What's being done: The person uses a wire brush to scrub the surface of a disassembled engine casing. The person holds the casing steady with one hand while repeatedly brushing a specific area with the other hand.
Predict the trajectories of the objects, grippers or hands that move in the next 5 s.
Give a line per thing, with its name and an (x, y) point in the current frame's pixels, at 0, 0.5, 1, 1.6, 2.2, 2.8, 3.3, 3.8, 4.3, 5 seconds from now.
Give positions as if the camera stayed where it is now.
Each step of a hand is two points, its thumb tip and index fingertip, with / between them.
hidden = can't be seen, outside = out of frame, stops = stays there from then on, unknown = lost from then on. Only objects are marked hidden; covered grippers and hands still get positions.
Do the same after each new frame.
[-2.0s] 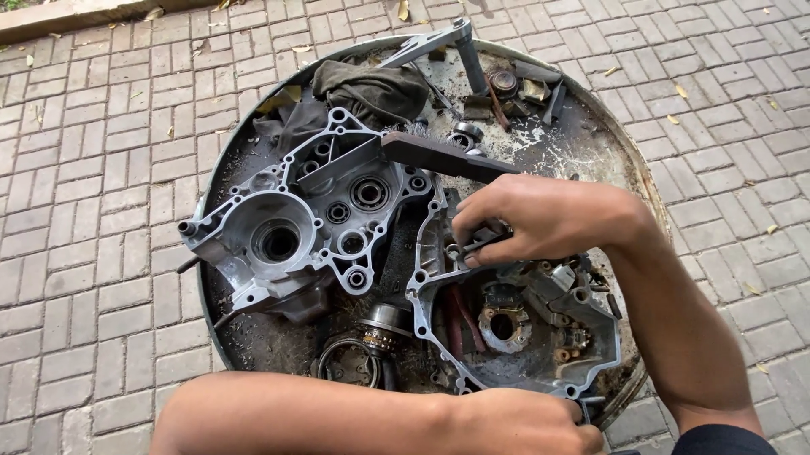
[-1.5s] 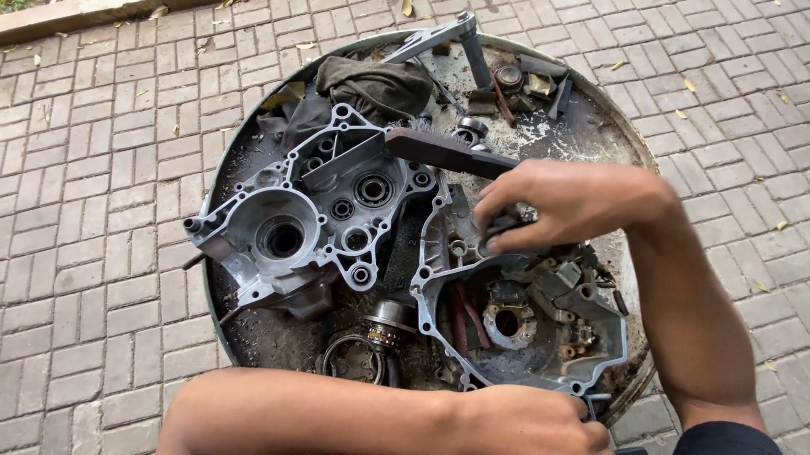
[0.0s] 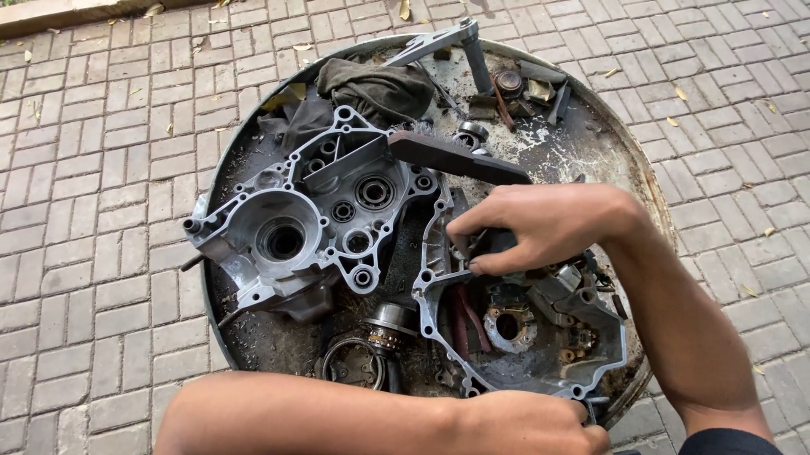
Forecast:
folded dark grey sandpaper: (489, 241) (487, 239) (491, 202) (578, 128) (542, 237) (537, 237) (524, 234) (540, 232) (531, 222) (502, 233)
left hand: outside/(548, 454) outside outside/(546, 454) outside/(540, 452) outside/(545, 448) outside/(545, 449) outside/(558, 450) outside outside outside
right hand: (476, 271)/(442, 237) (471, 269)/(448, 234) (463, 230)/(449, 210) (567, 146)/(558, 137) (515, 263)/(515, 247) (512, 260)/(504, 249) (505, 261)/(492, 242) (523, 260)/(510, 254) (518, 247)/(504, 236) (499, 259)/(478, 254)

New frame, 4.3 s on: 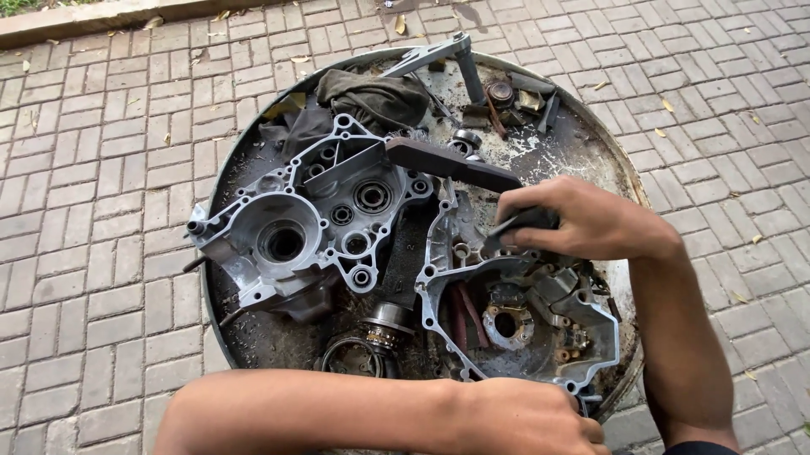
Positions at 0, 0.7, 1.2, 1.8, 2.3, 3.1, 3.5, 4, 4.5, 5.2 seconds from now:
folded dark grey sandpaper: (521, 225) (494, 235) (497, 236) (499, 210) (500, 236) (496, 245) (483, 246) (475, 251) (497, 242) (480, 257)
left hand: outside outside/(629, 449) (610, 446)/(609, 440) (605, 450)/(620, 445) (605, 436)/(621, 420) (613, 437)/(598, 426) (610, 437)/(600, 431) (604, 438)/(600, 425) (600, 431)/(593, 424) (601, 431)/(594, 424)
right hand: (509, 249)/(497, 239) (492, 259)/(471, 256) (486, 263)/(487, 258) (492, 228)/(477, 226) (496, 256)/(488, 244) (500, 257)/(471, 243) (483, 262)/(470, 254) (479, 266)/(453, 242) (505, 257)/(481, 243) (482, 273)/(462, 257)

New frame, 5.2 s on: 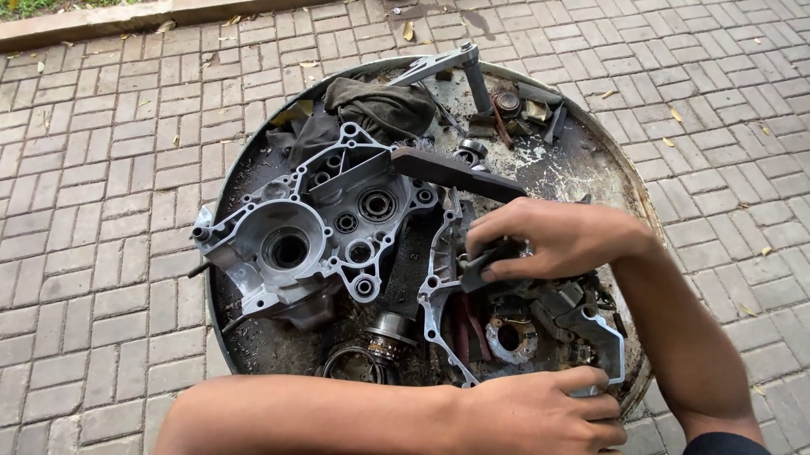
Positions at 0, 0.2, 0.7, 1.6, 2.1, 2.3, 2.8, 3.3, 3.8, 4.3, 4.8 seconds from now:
folded dark grey sandpaper: (483, 267) (497, 257) (480, 266) (496, 257) (481, 266) (496, 258) (491, 262) (484, 264) (498, 259) (482, 264) (499, 259)
right hand: (486, 283)/(466, 266) (505, 272)/(477, 259) (486, 280)/(463, 259) (501, 277)/(474, 260) (483, 286)/(459, 265) (503, 277)/(479, 260) (493, 279)/(470, 259) (490, 283)/(466, 261) (501, 276)/(475, 258) (490, 282)/(463, 258) (510, 274)/(482, 261)

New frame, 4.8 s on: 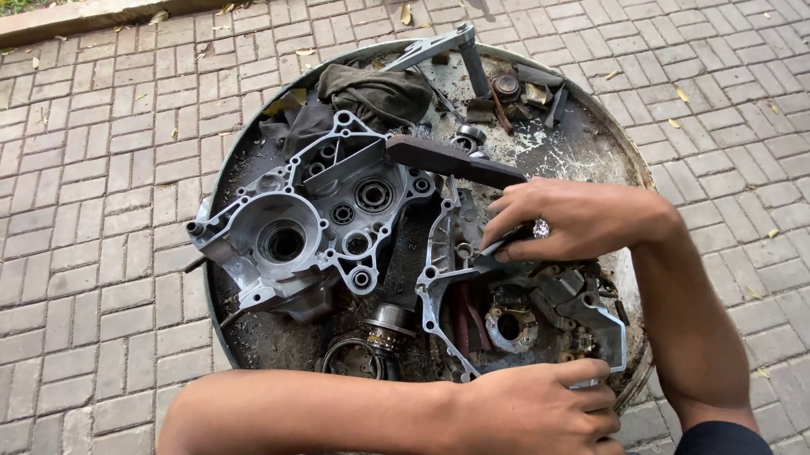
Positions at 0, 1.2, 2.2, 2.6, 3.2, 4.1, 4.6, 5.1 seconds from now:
folded dark grey sandpaper: (496, 249) (483, 250) (505, 240) (512, 219) (509, 238) (490, 252) (495, 246) (503, 246)
left hand: (605, 437)/(599, 440) (610, 437)/(607, 438) outside/(599, 451) (597, 451)/(594, 442) (601, 433)/(598, 436) (607, 439)/(597, 440) (605, 443)/(594, 440) (601, 435)/(584, 438)
right hand: (508, 264)/(479, 251) (483, 267)/(458, 252) (506, 256)/(477, 244) (510, 236)/(498, 234) (502, 259)/(478, 248) (484, 273)/(461, 251) (491, 264)/(468, 254) (494, 261)/(468, 246)

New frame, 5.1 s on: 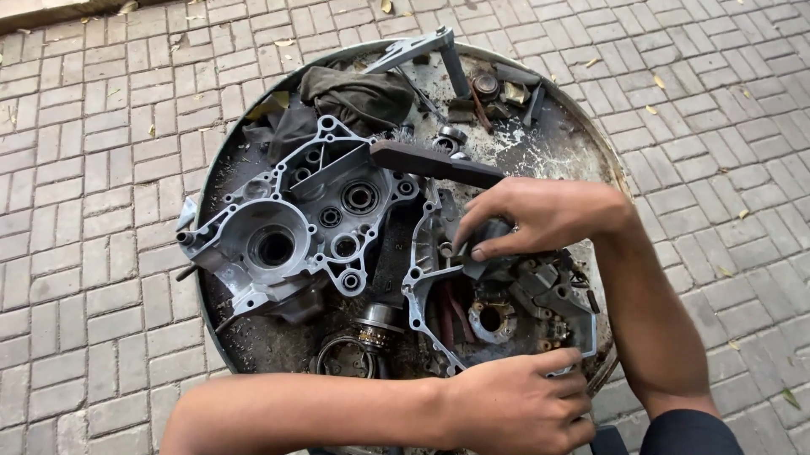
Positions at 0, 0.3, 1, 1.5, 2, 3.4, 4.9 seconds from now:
right hand: (475, 262)/(451, 248) (481, 261)/(454, 238) (481, 261)/(469, 250) (470, 258)/(450, 241) (482, 247)/(458, 249) (479, 266)/(451, 240) (482, 260)/(456, 239)

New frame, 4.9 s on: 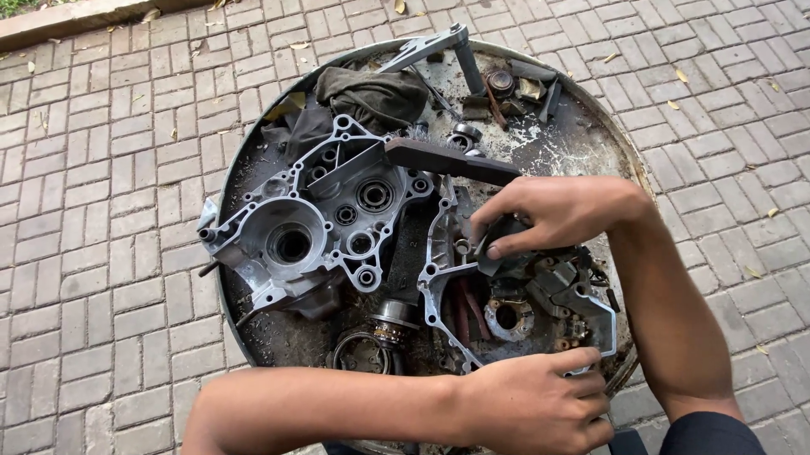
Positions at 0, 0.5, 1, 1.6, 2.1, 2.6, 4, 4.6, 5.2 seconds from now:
folded dark grey sandpaper: (497, 241) (498, 243) (483, 248) (505, 239) (493, 244) (490, 249) (500, 197) (492, 249) (498, 248)
right hand: (493, 259)/(467, 238) (491, 262)/(470, 246) (474, 265)/(456, 255) (498, 257)/(475, 248) (488, 267)/(464, 248) (484, 270)/(464, 250) (502, 197)/(489, 206) (484, 263)/(472, 256) (491, 260)/(475, 255)

